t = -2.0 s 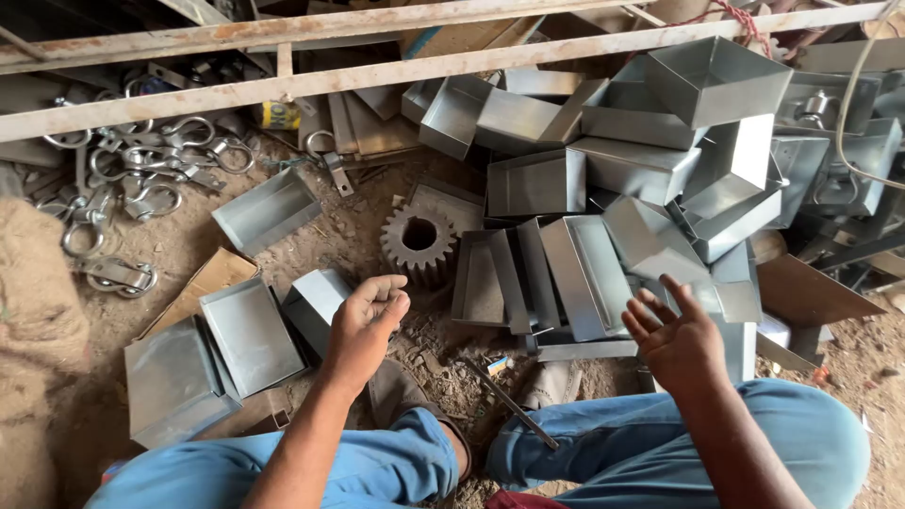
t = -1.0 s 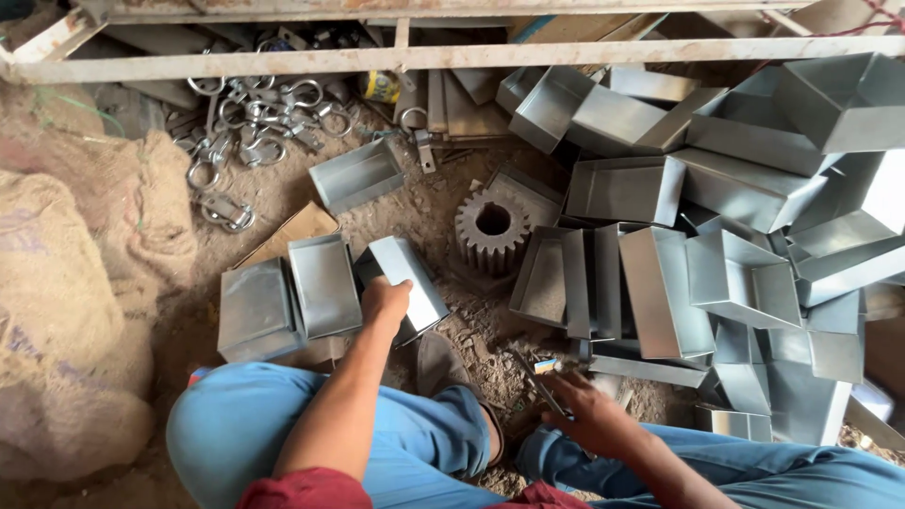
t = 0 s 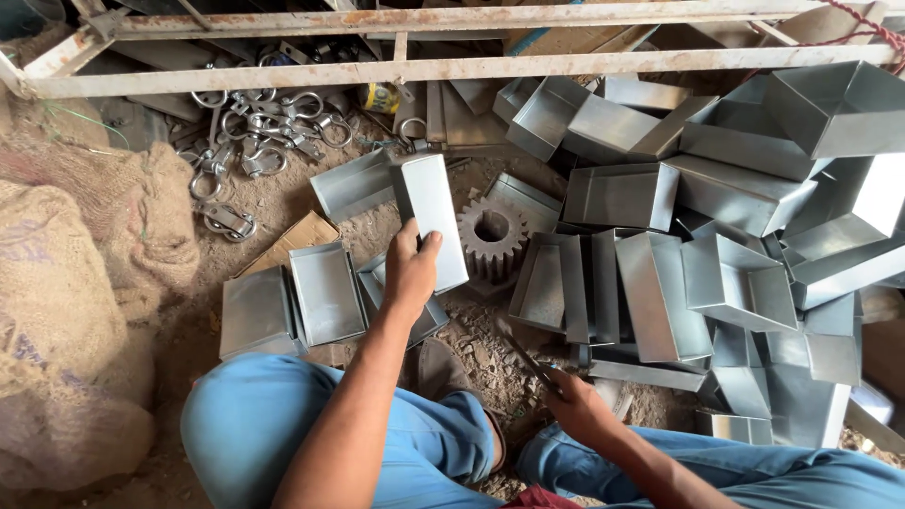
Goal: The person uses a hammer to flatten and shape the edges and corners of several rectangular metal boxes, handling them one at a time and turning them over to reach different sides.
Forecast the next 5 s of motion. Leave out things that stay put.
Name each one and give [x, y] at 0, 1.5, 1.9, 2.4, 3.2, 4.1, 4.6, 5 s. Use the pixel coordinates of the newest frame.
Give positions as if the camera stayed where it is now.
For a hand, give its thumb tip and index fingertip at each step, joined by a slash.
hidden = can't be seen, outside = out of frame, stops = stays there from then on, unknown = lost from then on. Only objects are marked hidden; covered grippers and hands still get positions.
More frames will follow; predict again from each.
ball-peen hammer: [532, 363] [591, 327] [565, 350] [563, 336] [556, 298] [701, 246] [621, 223] [587, 258]
rectangular sheet-metal box: [430, 223] [533, 226] [532, 232] [518, 228] [500, 241] [486, 244] stops
left hand: [436, 234]/[435, 223] [521, 253]/[500, 233] [514, 210]/[504, 187] [482, 190]/[489, 195] [484, 211]/[496, 200] [505, 253]/[512, 222] stops
right hand: [547, 396]/[543, 373] [590, 393]/[602, 342] [574, 418]/[581, 362] [570, 402]/[583, 344] [566, 340]/[564, 357] [679, 311]/[649, 310] [629, 274]/[608, 304] [594, 291]/[589, 324]

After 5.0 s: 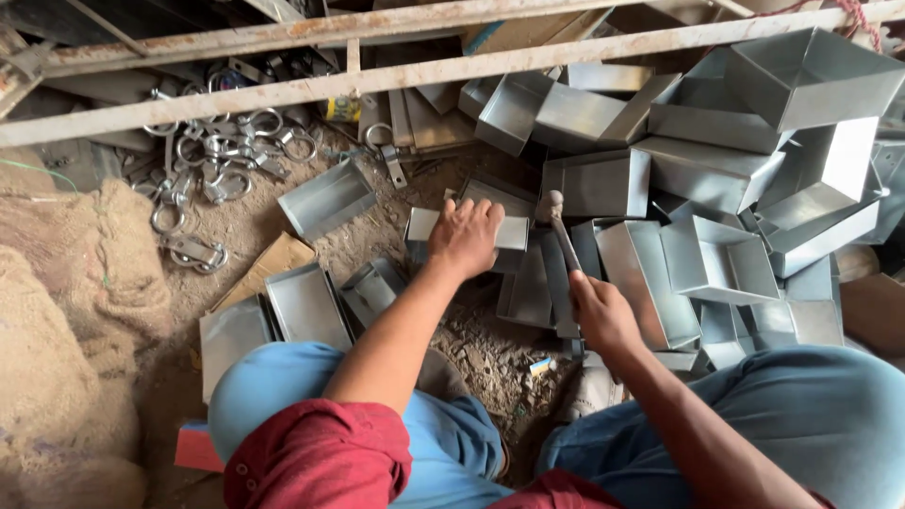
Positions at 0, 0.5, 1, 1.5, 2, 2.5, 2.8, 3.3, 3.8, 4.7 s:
ball-peen hammer: [566, 245] [604, 208] [559, 191] [492, 203] [486, 185] [517, 145] [513, 160] [571, 203] [781, 203] [612, 197]
rectangular sheet-metal box: [468, 239] [468, 237] [492, 207] [496, 207] [497, 214] [497, 214] [506, 214] [507, 234] [494, 228] [504, 223]
left hand: [485, 246]/[490, 219] [490, 216]/[496, 208] [469, 229]/[444, 207] [476, 233]/[456, 215] [474, 235]/[453, 216] [472, 240]/[453, 218] [479, 238]/[458, 217] [473, 236]/[471, 211] [461, 232]/[464, 212] [463, 218]/[466, 191]
right hand: [577, 276]/[575, 308] [600, 250]/[598, 279] [580, 244]/[565, 249] [527, 225]/[542, 245] [542, 208]/[557, 244] [566, 203]/[566, 247] [548, 194]/[567, 242] [593, 237]/[599, 275] [696, 260]/[664, 267] [625, 236]/[619, 273]

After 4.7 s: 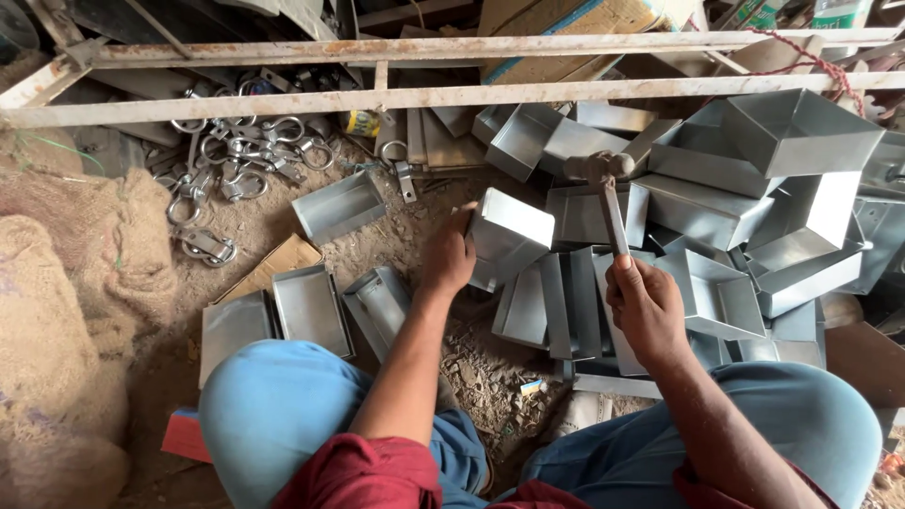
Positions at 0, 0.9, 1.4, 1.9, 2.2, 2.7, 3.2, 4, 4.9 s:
ball-peen hammer: [614, 219] [572, 226] [567, 226] [545, 242] [545, 233] [544, 234] [572, 228] [482, 191] [595, 202]
rectangular sheet-metal box: [508, 238] [469, 231] [454, 237] [459, 237] [460, 236] [455, 243] [451, 242] [484, 221] [467, 231]
left hand: [469, 229]/[474, 203] [471, 234]/[489, 210] [460, 229]/[470, 215] [468, 228]/[475, 217] [468, 232]/[477, 212] [460, 242]/[471, 224] [462, 230]/[469, 220] [458, 240]/[442, 222] [456, 228]/[486, 210]
right hand: [624, 257]/[615, 292] [588, 271]/[587, 301] [584, 267]/[585, 302] [560, 263]/[567, 295] [560, 267]/[564, 295] [564, 264]/[567, 295] [576, 261]/[576, 294] [511, 259]/[487, 202] [609, 251]/[595, 257]

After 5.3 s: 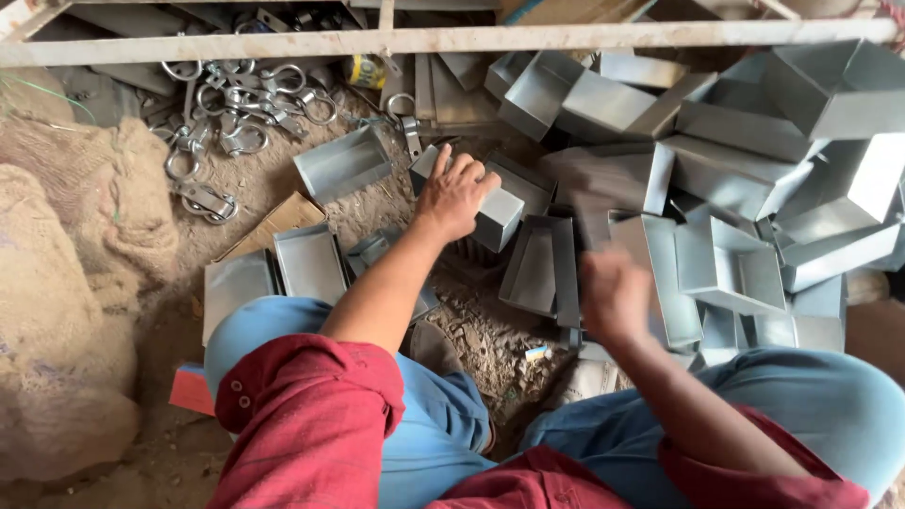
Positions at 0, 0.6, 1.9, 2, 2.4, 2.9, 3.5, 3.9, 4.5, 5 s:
ball-peen hammer: [591, 219] [574, 195] [594, 150] [588, 111] [500, 122] [554, 143] [592, 216] [564, 207] [566, 215] [590, 211]
rectangular sheet-metal box: [468, 197] [469, 195] [497, 189] [506, 197] [506, 195] [515, 189] [487, 197] [484, 194] [476, 204] [462, 203]
left hand: [465, 196]/[492, 179] [464, 203]/[491, 178] [467, 177]/[459, 167] [472, 198]/[461, 174] [475, 199]/[461, 174] [471, 187]/[469, 157] [493, 189]/[516, 173] [492, 189]/[508, 173] [479, 206]/[502, 183] [493, 204]/[462, 144]
right hand: [599, 264]/[583, 259] [597, 237]/[587, 275] [622, 208]/[639, 139] [625, 189]/[632, 117] [547, 192]/[533, 156] [592, 209]/[592, 145] [612, 275]/[614, 228] [592, 266]/[588, 217] [580, 265]/[588, 218] [575, 252]/[597, 216]

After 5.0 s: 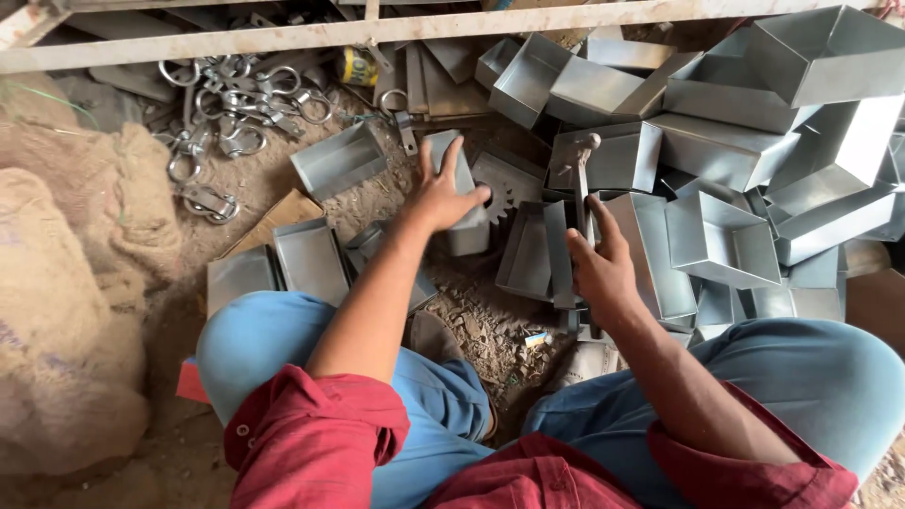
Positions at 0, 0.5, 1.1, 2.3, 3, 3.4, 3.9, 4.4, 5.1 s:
ball-peen hammer: [583, 195] [631, 159] [563, 194] [592, 187] [600, 180] [582, 192] [839, 156] [602, 154] [526, 188]
rectangular sheet-metal box: [457, 194] [449, 192] [447, 184] [472, 184] [482, 208] [471, 182] [490, 201] [493, 192] [493, 189]
left hand: [487, 194]/[454, 135] [479, 173]/[467, 175] [487, 166]/[475, 159] [516, 200]/[498, 204] [488, 182]/[484, 176] [440, 162]/[436, 141] [459, 189]/[454, 166] [461, 191]/[457, 172] [463, 192]/[453, 175]
right hand: [569, 236]/[590, 200] [623, 237]/[644, 187] [568, 250]/[587, 200] [585, 237]/[604, 198] [598, 232]/[611, 199] [585, 246]/[601, 199] [684, 229]/[687, 207] [610, 219]/[622, 164] [550, 235]/[551, 187]

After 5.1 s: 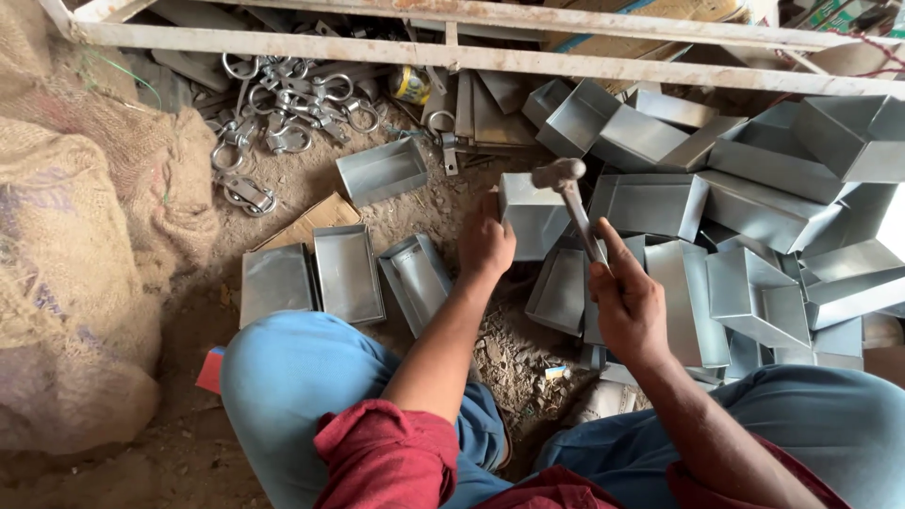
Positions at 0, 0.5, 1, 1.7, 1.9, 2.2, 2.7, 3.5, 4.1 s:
ball-peen hammer: [580, 219] [601, 263] [579, 267] [703, 219] [655, 246] [589, 235] [595, 227] [717, 206] [642, 214]
rectangular sheet-metal box: [534, 215] [553, 247] [548, 317] [523, 200] [523, 203] [522, 190] [527, 200] [580, 255] [556, 315]
left hand: [504, 214]/[496, 196] [519, 247]/[522, 255] [535, 272]/[536, 259] [475, 199]/[477, 213] [480, 195]/[479, 211] [476, 185]/[478, 191] [489, 195]/[487, 204] [562, 271]/[537, 283] [564, 314]/[587, 263]
right hand: [597, 268]/[605, 222] [576, 282]/[580, 294] [571, 323]/[581, 320] [684, 289]/[704, 240] [646, 296]/[647, 267] [609, 289]/[609, 253] [613, 282]/[616, 244] [612, 259]/[641, 254] [588, 292]/[608, 271]

